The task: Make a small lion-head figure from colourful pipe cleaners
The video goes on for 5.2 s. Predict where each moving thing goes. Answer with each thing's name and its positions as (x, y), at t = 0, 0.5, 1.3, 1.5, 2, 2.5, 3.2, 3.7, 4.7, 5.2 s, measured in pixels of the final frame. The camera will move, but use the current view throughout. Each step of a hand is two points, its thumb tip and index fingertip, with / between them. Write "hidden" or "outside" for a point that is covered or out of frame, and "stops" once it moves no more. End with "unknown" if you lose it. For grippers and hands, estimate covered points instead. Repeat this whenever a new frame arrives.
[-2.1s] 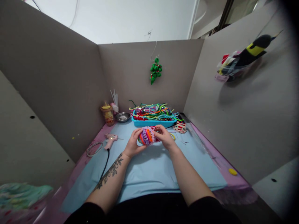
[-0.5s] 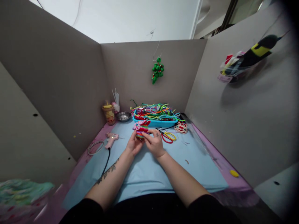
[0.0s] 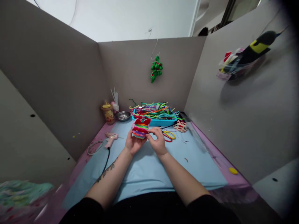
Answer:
colourful pipe-cleaner lion head: (141, 129) (142, 129) (147, 129) (146, 129) (148, 132) (148, 132) (147, 133) (149, 132) (149, 132) (142, 128)
left hand: (134, 128)/(141, 127) (137, 128)/(143, 127) (138, 130)/(137, 125) (144, 134)/(141, 125) (143, 134)/(141, 127) (143, 134)/(141, 128) (145, 134)/(141, 128) (144, 133)/(141, 127) (146, 136)/(141, 125) (137, 129)/(140, 127)
right hand: (148, 133)/(147, 132) (147, 133)/(150, 131) (146, 133)/(150, 123) (147, 132)/(149, 124) (150, 130)/(150, 128) (151, 129)/(152, 128) (150, 130)/(151, 128) (151, 128)/(151, 127) (151, 128)/(151, 128) (156, 126)/(152, 125)

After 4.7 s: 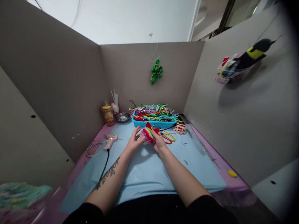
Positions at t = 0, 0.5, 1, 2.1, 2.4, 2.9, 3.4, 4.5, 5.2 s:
colourful pipe-cleaner lion head: (149, 134) (141, 130) (146, 134) (146, 132) (142, 131) (142, 131) (141, 130) (145, 131) (142, 134)
left hand: (146, 138)/(141, 127) (137, 130)/(139, 128) (139, 131)/(143, 133) (148, 140)/(139, 127) (144, 136)/(141, 129) (143, 136)/(142, 131) (144, 136)/(142, 129) (139, 133)/(138, 131) (141, 134)/(141, 131)

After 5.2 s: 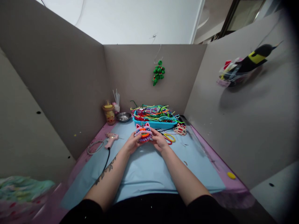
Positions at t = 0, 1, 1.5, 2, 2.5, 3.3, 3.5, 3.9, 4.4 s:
colourful pipe-cleaner lion head: (143, 133) (142, 133) (138, 131) (141, 132) (146, 137) (146, 144) (147, 145) (147, 139) (145, 138)
left hand: (142, 133)/(142, 131) (139, 131)/(141, 129) (131, 129)/(138, 127) (136, 129)/(139, 128) (139, 130)/(137, 130) (142, 138)/(143, 129) (144, 157)/(148, 135) (145, 137)/(142, 130) (143, 136)/(138, 130)
right hand: (150, 138)/(149, 128) (156, 129)/(150, 125) (147, 136)/(149, 126) (150, 133)/(147, 128) (150, 129)/(147, 129) (154, 128)/(150, 128) (155, 128)/(151, 129) (157, 127)/(151, 129) (154, 127)/(151, 129)

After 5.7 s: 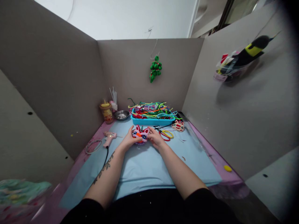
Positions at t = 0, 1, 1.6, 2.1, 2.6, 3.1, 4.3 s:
colourful pipe-cleaner lion head: (141, 135) (144, 138) (146, 141) (148, 141) stops
long red pipe cleaner: hidden hidden hidden (139, 105) (136, 82) (155, 120) (145, 130)
left hand: (142, 138)/(134, 126) (142, 133)/(137, 127) (142, 140)/(140, 129) (142, 143)/(140, 128) (139, 137)/(137, 126) (135, 128)/(143, 127) (144, 132)/(146, 130)
right hand: (147, 137)/(146, 127) (149, 117)/(148, 117) (139, 109)/(138, 109) (137, 98)/(137, 99) (141, 74)/(140, 76) (147, 141)/(142, 142) (159, 130)/(155, 131)

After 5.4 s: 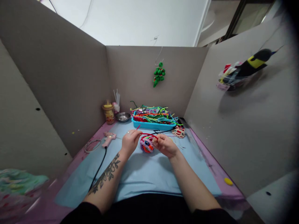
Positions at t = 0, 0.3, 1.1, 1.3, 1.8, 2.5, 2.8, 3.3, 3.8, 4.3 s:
long red pipe cleaner: (148, 134) (149, 131) (150, 135) (150, 135) (151, 132) (150, 129) (151, 131) (149, 132) (146, 136) (144, 128)
left hand: (141, 134)/(143, 134) (142, 135)/(145, 132) (144, 138)/(148, 137) (144, 139)/(148, 138) (144, 135)/(146, 137) (142, 135)/(143, 139) (144, 137)/(145, 140) (142, 134)/(144, 136) (141, 134)/(142, 137) (135, 129)/(137, 129)
right hand: (158, 140)/(157, 142) (159, 136)/(157, 140) (152, 137)/(150, 137) (153, 137)/(151, 138) (157, 134)/(158, 133) (160, 131)/(158, 130) (157, 132)/(156, 130) (154, 136)/(155, 138) (157, 143)/(155, 145) (169, 132)/(167, 133)

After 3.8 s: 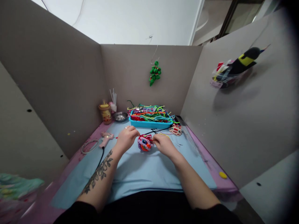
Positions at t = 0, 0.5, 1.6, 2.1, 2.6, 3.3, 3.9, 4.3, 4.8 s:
long red pipe cleaner: (143, 135) (140, 128) (132, 116) (134, 108) (134, 114) (126, 122) hidden hidden hidden
red and yellow scissors: (164, 138) (164, 138) (161, 126) (138, 117) (137, 118) (151, 121) (153, 127) (151, 128) (153, 131)
left hand: (138, 134)/(139, 137) (132, 129)/(133, 129) (128, 119)/(128, 119) (131, 109)/(131, 109) (132, 115)/(133, 115) (119, 112)/(117, 112) (135, 103)/(134, 101) (141, 114)/(140, 116) (140, 108)/(140, 110)
right hand: (154, 141)/(152, 143) (165, 130)/(164, 131) (154, 126)/(160, 129) (134, 111)/(138, 121) (136, 113)/(139, 123) (148, 123)/(154, 123) (153, 133)/(155, 132) stops

